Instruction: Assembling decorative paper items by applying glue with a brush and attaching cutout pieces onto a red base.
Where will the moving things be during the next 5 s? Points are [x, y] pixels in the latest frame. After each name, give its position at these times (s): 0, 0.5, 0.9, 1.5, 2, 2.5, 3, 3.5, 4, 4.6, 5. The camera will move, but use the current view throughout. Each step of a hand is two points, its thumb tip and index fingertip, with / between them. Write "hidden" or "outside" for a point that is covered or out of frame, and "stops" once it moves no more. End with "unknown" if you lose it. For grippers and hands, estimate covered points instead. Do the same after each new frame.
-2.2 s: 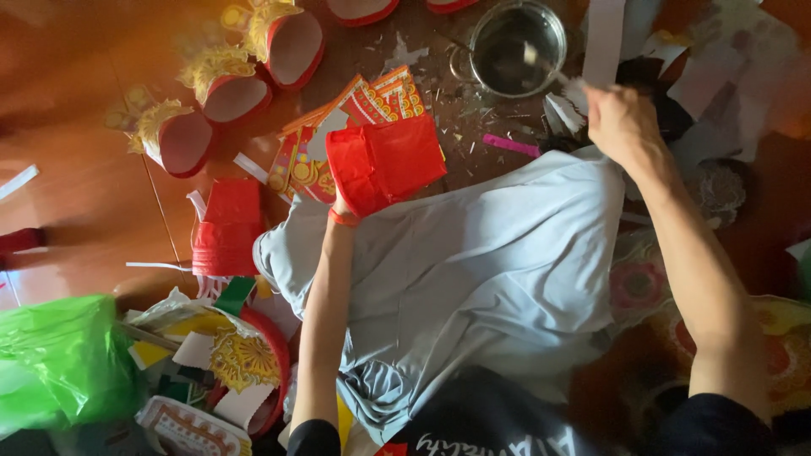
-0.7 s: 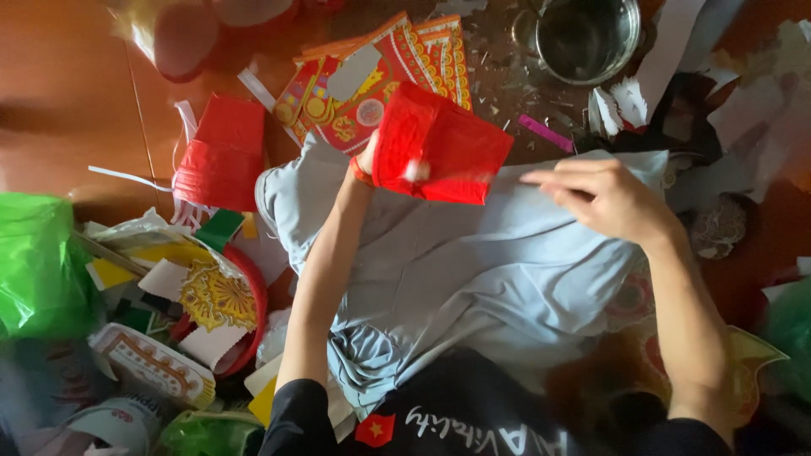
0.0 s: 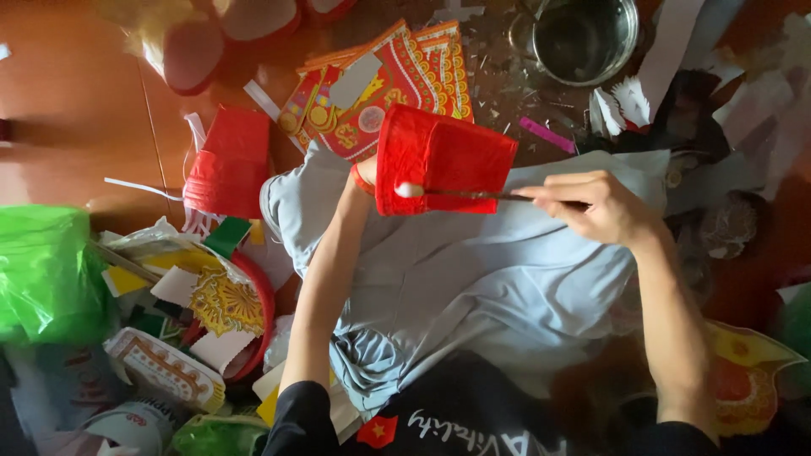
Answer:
red paper hat base: [444, 161] [447, 159] [445, 154] [425, 143] [418, 120] [385, 92] [399, 138] [419, 168] [439, 152] [422, 171] [415, 176]
glue brush: [471, 194] [472, 183] [476, 131] [462, 197] [549, 70] [579, 81] stops
yellow crown-shaped cutout: [227, 303] [227, 303] [227, 303] [227, 303] [227, 303] [227, 303] [227, 303] [216, 299] [235, 282] [271, 281] [430, 252]
left hand: [411, 167]/[421, 135] [412, 169]/[423, 141] [412, 180]/[425, 146] [415, 160]/[430, 127] [384, 127]/[403, 110] [334, 110]/[356, 86] [359, 157]/[391, 138] [209, 297]/[213, 295] [225, 292]/[218, 298] [232, 306]/[225, 299] [404, 256]/[407, 237]
right hand: [546, 189]/[529, 182] [541, 181]/[527, 174] [536, 169]/[522, 165] [520, 198]/[506, 185] [595, 119]/[586, 107] [562, 77]/[573, 64] [445, 114]/[432, 70] [436, 118]/[413, 103] [454, 104]/[433, 93] [440, 115]/[425, 101] [427, 130]/[416, 114]

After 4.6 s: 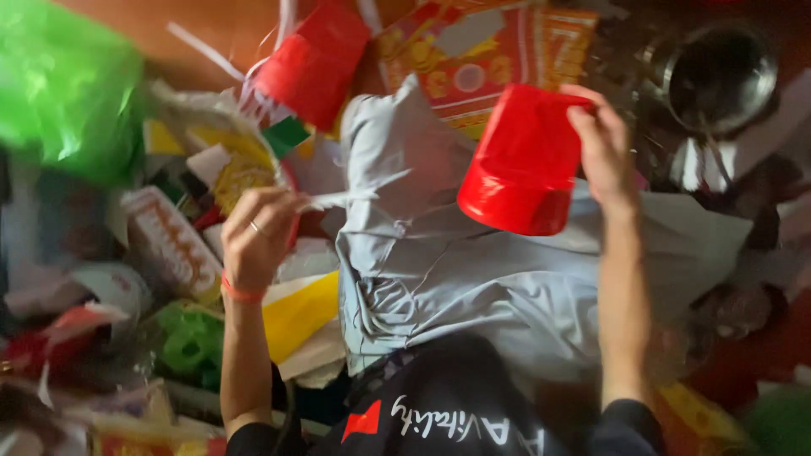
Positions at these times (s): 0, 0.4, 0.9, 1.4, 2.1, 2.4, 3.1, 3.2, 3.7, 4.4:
red paper hat base: [526, 158] [521, 160] [524, 163] [528, 154] [506, 142] [520, 143] [528, 159] [529, 160] [523, 161] [534, 166]
yellow crown-shaped cutout: [332, 199] [511, 241] [521, 212] [503, 206] [488, 198] [496, 202] [498, 209] [496, 209] [500, 207] [506, 208]
left hand: [295, 206]/[295, 195] [499, 235]/[518, 217] [516, 203]/[533, 163] [440, 230]/[483, 209] [466, 190]/[481, 180] [475, 196]/[493, 195] [465, 193]/[492, 197] [465, 193]/[491, 200] [467, 195]/[494, 205] [468, 196]/[497, 196]
right hand: [579, 110]/[568, 90] [560, 120]/[553, 99] [563, 120]/[556, 101] [573, 114]/[570, 92] [578, 201]/[555, 183] [547, 239]/[520, 206] [547, 222]/[528, 199] [546, 224]/[526, 201] [552, 218]/[528, 202] [545, 224]/[539, 204]

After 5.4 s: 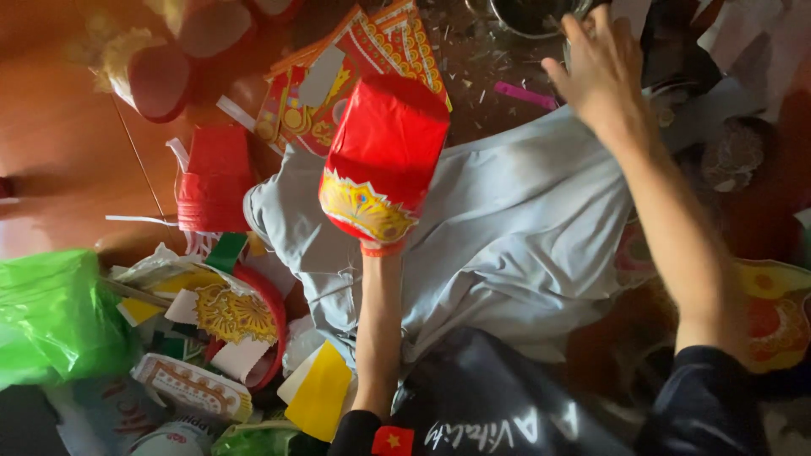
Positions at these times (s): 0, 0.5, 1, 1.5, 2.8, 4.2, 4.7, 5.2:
red paper hat base: [385, 157] [390, 145] [456, 65] [456, 76] [431, 136] [425, 166] [365, 166] [417, 150]
glue brush: [573, 25] [568, 20] [615, 16] [561, 76] [472, 146] [458, 190] [505, 124] [547, 30]
yellow crown-shaped cutout: [365, 209] [362, 183] [422, 82] [410, 100] [378, 169] [372, 208] [323, 227] [388, 201]
left hand: [357, 200]/[374, 177] [348, 184]/[373, 166] [392, 71]/[428, 53] [392, 89]/[411, 68] [343, 159]/[368, 136] [339, 183]/[366, 163] [336, 189]/[362, 174] [378, 197]/[392, 179]
right hand: [543, 70]/[563, 33] [590, 63]/[594, 64] [641, 69]/[632, 69] [623, 140]/[611, 129] [564, 211]/[555, 187] [551, 242]/[544, 222] [578, 190]/[573, 174] [569, 42]/[573, 32]

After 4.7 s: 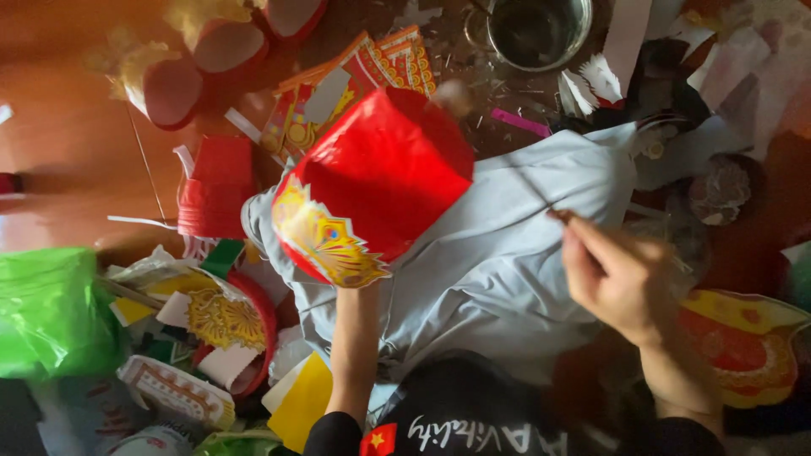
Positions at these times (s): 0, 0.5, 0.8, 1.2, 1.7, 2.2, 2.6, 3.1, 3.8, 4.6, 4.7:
red paper hat base: [374, 184] [431, 172] [402, 134] [409, 132] [494, 82] [440, 127] [432, 105] [433, 104] [395, 132] stops
glue brush: [509, 161] [561, 78] [555, 87] stops
yellow crown-shaped cutout: [326, 237] [398, 216] [401, 187] [437, 185] [508, 134] [452, 159] [434, 115] [449, 111] [411, 138] stops
red and yellow paper strip with grey back: [326, 96] [326, 96] [326, 96] [326, 96] [326, 96] [354, 82] [355, 88] [356, 81] [372, 122] [435, 227] [433, 227]
left hand: [343, 202]/[370, 191] [383, 215]/[398, 199] [379, 193]/[404, 166] [344, 247]/[381, 219] [311, 129]/[307, 130] [338, 93]/[325, 82] [339, 95]/[327, 85] [359, 88]/[347, 86] [345, 145]/[335, 123] [399, 268]/[399, 211] [397, 270]/[402, 216]
right hand: [572, 230]/[569, 214] [577, 93]/[581, 85] [416, 240]/[418, 185] [438, 190]/[466, 140] [495, 128]/[511, 102] [481, 134]/[469, 131] [461, 136]/[456, 122] [464, 133]/[466, 118] [419, 168]/[436, 112] [410, 256]/[441, 193] [407, 256]/[440, 192]

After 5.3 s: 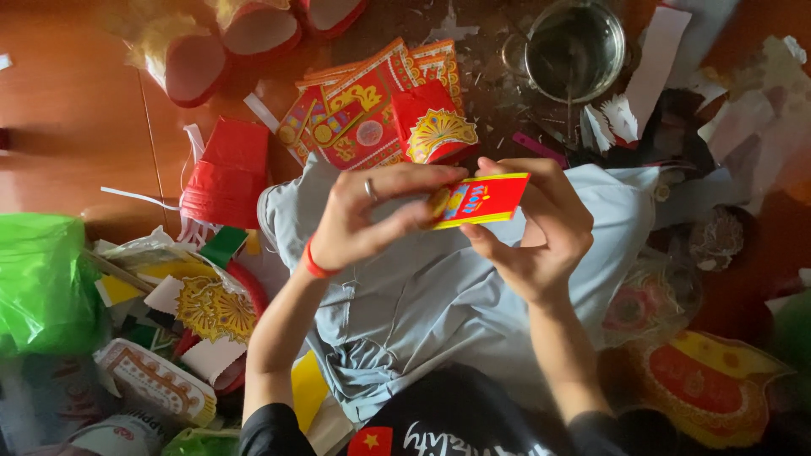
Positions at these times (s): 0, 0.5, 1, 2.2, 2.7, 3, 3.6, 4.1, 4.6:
red and yellow paper strip with grey back: [478, 201] [487, 172] [489, 163] [481, 190] [492, 220] [497, 229] [497, 212] [564, 171] [647, 84]
red and yellow paper strip with grey back: [338, 119] [326, 106] [344, 99] [335, 60] [422, 190] [440, 216] [460, 214] [451, 177] [451, 190]
left hand: [429, 213]/[446, 176] [347, 106]/[334, 87] [337, 105]/[337, 100] [345, 106]/[329, 60] [408, 227]/[421, 162] [425, 244]/[441, 183] [457, 240]/[479, 195] [433, 171]/[438, 159] [455, 170]/[464, 159]
right hand: [458, 217]/[490, 163] [480, 183]/[497, 146] [479, 172]/[496, 142] [477, 198]/[489, 165] [483, 237]/[494, 183] [482, 247]/[489, 191] [480, 231]/[488, 186] [559, 193]/[563, 147] [643, 89]/[649, 76]

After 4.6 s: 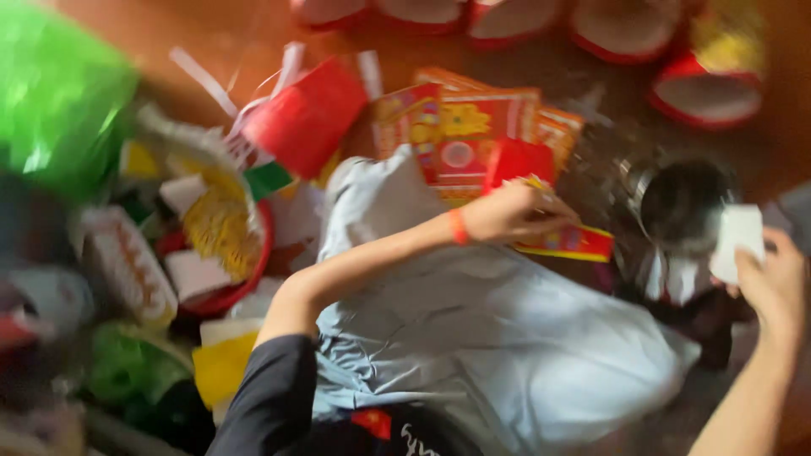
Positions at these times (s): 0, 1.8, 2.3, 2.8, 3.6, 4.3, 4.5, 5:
red and yellow paper strip with grey back: [738, 243] [781, 233] [648, 226] [642, 234] [644, 236] [648, 233] [644, 229] [709, 225]
red and yellow paper strip with grey back: [565, 241] [579, 162] [564, 177] [562, 180] [565, 192] [564, 193] [561, 193] [559, 162]
left hand: [563, 224]/[575, 219] [561, 153]/[574, 149] [553, 157]/[568, 156] [547, 158]/[562, 156] [553, 165]/[569, 165] [556, 169]/[574, 170] [554, 172]/[572, 172] [566, 176]/[572, 155]
right hand: [735, 246]/[745, 238] [782, 263]/[772, 261] [660, 235]/[652, 253] [650, 241]/[640, 249] [655, 239]/[647, 254] [662, 238]/[649, 253] [660, 235]/[647, 242] [727, 252]/[722, 237]

